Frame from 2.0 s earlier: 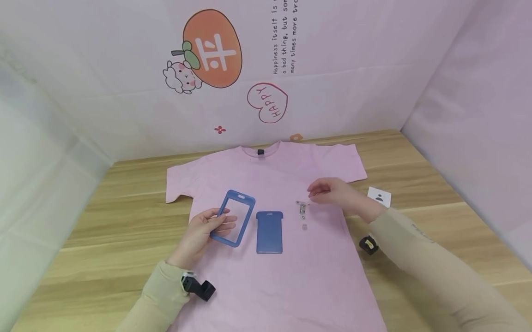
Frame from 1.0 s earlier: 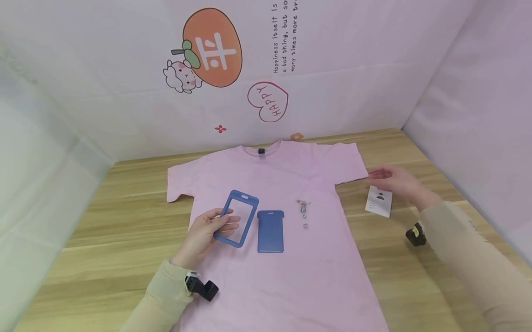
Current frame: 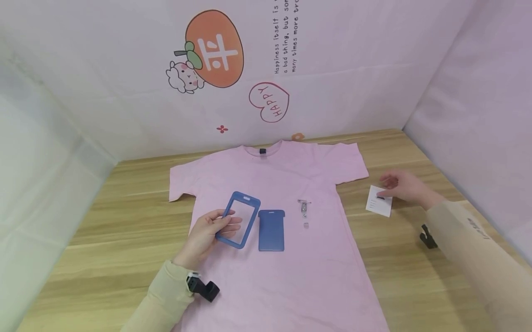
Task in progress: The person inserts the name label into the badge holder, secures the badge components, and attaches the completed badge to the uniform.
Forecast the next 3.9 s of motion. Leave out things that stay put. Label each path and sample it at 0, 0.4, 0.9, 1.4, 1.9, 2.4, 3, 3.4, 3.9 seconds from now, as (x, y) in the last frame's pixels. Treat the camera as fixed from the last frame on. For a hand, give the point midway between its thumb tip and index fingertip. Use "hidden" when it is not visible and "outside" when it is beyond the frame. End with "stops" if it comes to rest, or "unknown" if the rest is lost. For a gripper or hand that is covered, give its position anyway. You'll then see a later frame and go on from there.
white ID card label: (380, 201) (380, 201) (379, 202) (379, 201) (380, 202) (376, 199) (365, 195) (351, 198) (332, 207)
left hand: (238, 216) (240, 216) (240, 218) (241, 218) (241, 219) (243, 219) (244, 220) (247, 219) (249, 219)
right hand: (383, 188) (382, 190) (381, 192) (381, 192) (383, 191) (383, 187) (374, 184) (360, 187) (341, 193)

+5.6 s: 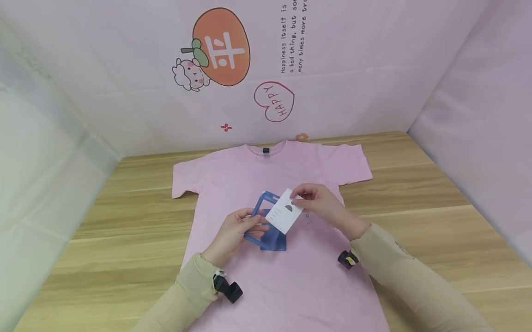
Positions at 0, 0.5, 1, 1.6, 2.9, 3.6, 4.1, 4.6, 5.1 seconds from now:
white ID card label: (284, 211) (285, 213) (286, 219) (285, 212) (283, 208) (277, 215) (273, 221) stops
right hand: (298, 200) (297, 209) (300, 209) (303, 207) (298, 195) (289, 201) (283, 205) stops

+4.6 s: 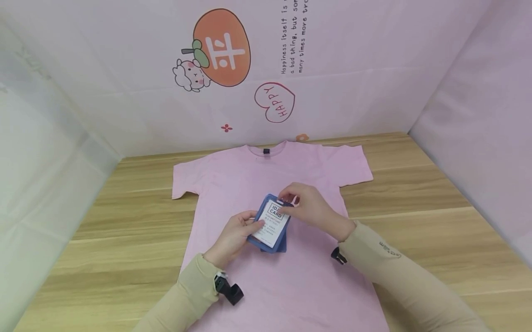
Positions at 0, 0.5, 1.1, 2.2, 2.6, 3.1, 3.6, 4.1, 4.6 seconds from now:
blue badge holder frame with clear window: (269, 223) (270, 223) (269, 226) (245, 226) (239, 226) stops
white ID card label: (271, 224) (271, 225) (269, 227) (244, 228) (237, 228) stops
solid blue badge back cover: (283, 245) (283, 245) (283, 245) (283, 245) (283, 245) (283, 245) (272, 233) stops
left hand: (270, 219) (271, 220) (270, 221) (245, 223) (238, 223) stops
right hand: (283, 205) (285, 204) (282, 206) (284, 202) (280, 210) (277, 215) (276, 222) stops

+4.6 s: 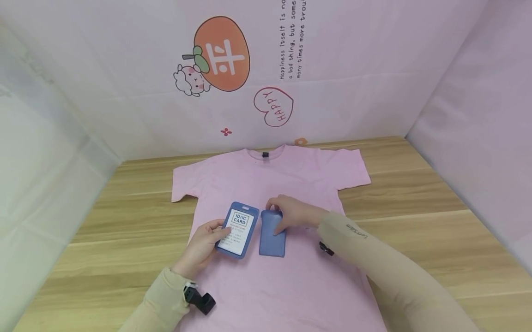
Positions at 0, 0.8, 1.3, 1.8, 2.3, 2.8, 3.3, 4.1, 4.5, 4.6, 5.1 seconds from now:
blue badge holder frame with clear window: (237, 230) (237, 230) (243, 230) (249, 230) (253, 230) (257, 231) (260, 233) (260, 234) stops
white ID card label: (236, 231) (235, 232) (241, 231) (248, 231) (253, 231) (257, 233) (259, 234) (259, 236) stops
solid blue badge back cover: (273, 233) (272, 229) (280, 212) (289, 189) (283, 191) (281, 196) (278, 199) (278, 200) (278, 200) (279, 200) (281, 204)
left hand: (237, 227) (237, 227) (242, 227) (249, 226) (253, 225) (258, 227) (261, 228) stops
right hand: (274, 224) (279, 212) (291, 196) (305, 178) (301, 178) (297, 182) (292, 183) stops

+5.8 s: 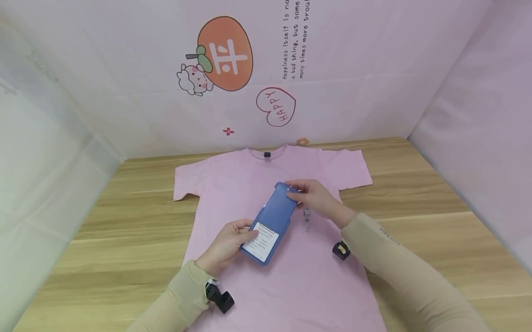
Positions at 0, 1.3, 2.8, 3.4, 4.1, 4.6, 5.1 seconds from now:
blue badge holder frame with clear window: (264, 236) (266, 237) (266, 233) (268, 231) (268, 230) (266, 228) (265, 224)
solid blue badge back cover: (278, 208) (276, 216) (269, 226) (269, 228) (268, 230) (266, 228) (265, 224)
left hand: (265, 231) (266, 232) (264, 226) (267, 222) (266, 222) (265, 219) (261, 216)
right hand: (291, 190) (289, 197) (281, 206) (281, 206) (279, 208) (278, 205) (290, 192)

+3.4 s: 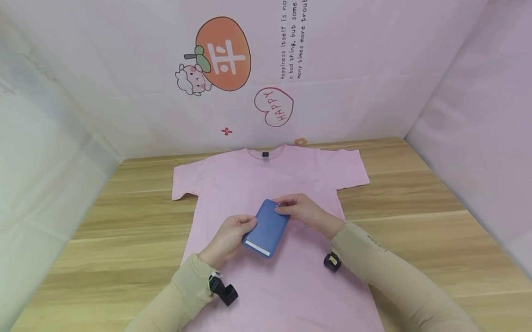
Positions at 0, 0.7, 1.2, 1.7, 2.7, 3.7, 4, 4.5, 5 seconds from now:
right hand: (279, 206) (277, 208) (276, 204) (288, 192) (305, 197) (306, 208) stops

